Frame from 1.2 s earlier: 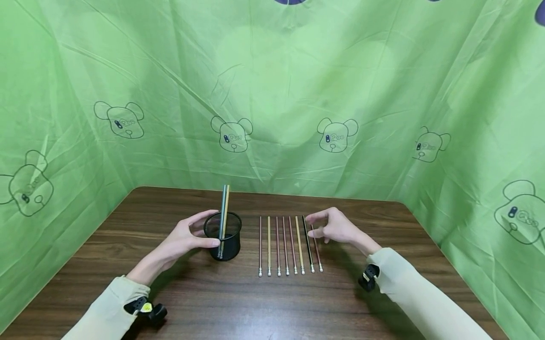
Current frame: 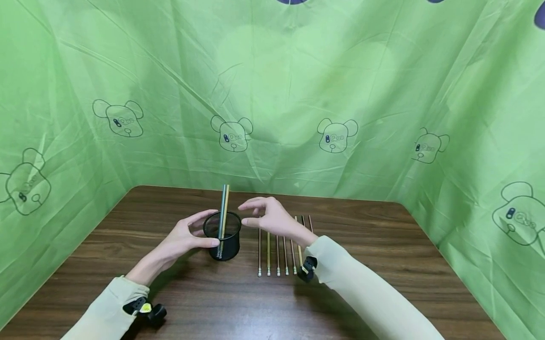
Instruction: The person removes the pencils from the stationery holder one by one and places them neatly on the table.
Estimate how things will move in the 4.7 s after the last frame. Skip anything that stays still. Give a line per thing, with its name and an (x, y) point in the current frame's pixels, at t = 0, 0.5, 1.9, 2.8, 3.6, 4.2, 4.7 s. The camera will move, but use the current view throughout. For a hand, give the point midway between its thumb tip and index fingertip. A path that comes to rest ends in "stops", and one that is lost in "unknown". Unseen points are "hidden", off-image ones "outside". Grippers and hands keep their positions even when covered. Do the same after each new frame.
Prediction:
yellow pencil: (225, 221) (224, 221) (234, 203) (249, 186) (271, 200) (293, 210) (310, 219)
right hand: (238, 216) (221, 214) (229, 201) (244, 182) (267, 195) (289, 207) (308, 215)

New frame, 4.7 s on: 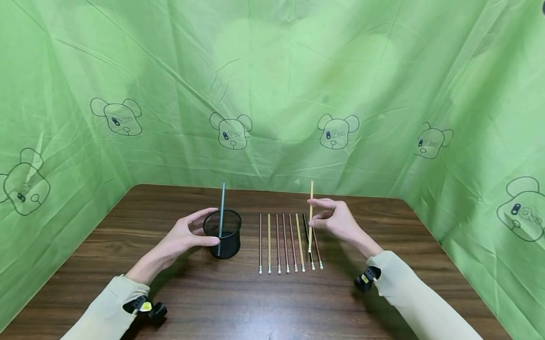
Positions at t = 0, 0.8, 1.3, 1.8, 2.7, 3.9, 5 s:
yellow pencil: (311, 217) (325, 234) (323, 238) (323, 241) (324, 243) (324, 239) (324, 239)
right hand: (308, 213) (325, 227) (323, 234) (320, 237) (320, 239) (302, 229) (231, 215)

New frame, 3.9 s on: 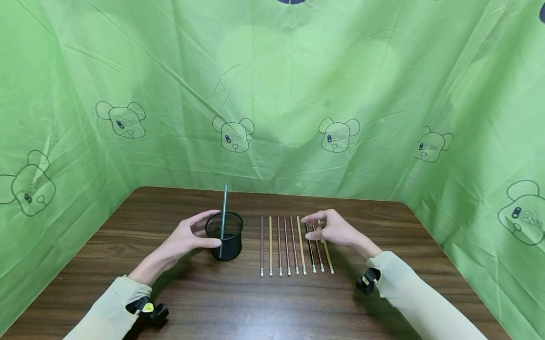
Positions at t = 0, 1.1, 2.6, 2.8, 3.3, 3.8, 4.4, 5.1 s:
light blue pencil: (223, 222) (223, 222) (229, 215) (232, 210) (237, 198) (244, 191) (255, 192) (280, 208)
right hand: (303, 231) (233, 216) (222, 213) (226, 206) (232, 194) (238, 187) (251, 188) (277, 205)

